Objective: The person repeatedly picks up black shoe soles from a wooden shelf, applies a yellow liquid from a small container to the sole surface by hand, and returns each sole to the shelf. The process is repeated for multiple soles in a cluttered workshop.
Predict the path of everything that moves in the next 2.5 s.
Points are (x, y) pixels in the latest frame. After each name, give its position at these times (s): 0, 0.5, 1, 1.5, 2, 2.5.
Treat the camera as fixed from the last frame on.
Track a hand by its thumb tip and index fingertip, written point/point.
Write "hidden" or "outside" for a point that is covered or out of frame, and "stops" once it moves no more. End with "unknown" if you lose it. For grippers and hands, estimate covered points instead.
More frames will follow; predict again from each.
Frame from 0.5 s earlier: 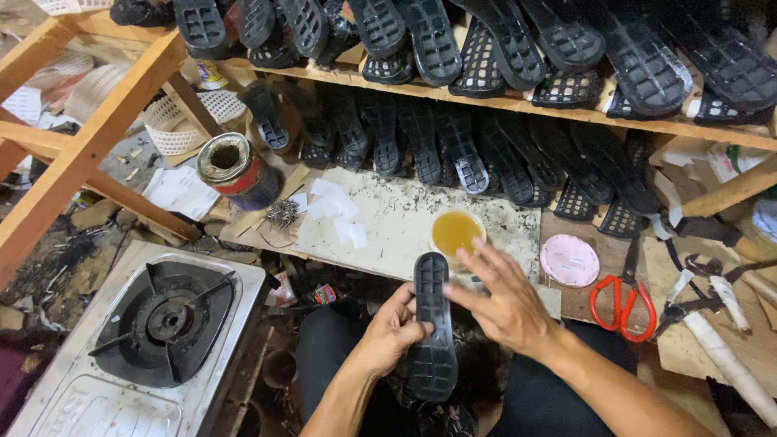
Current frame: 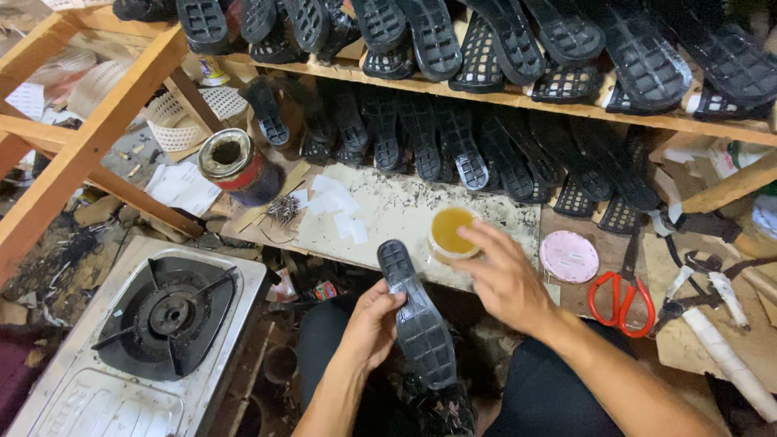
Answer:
black rubber shoe sole: (416, 316) (413, 317) (429, 319) (414, 300) (405, 274) (427, 312)
left hand: (405, 298)/(413, 281) (413, 329)/(416, 287) (426, 338)/(436, 288) (418, 324)/(419, 274) (420, 303)/(404, 252) (417, 348)/(433, 294)
right hand: (472, 277)/(455, 268) (471, 276)/(467, 249) (466, 321)/(440, 305) (465, 329)/(436, 315) (473, 332)/(445, 315) (484, 329)/(460, 292)

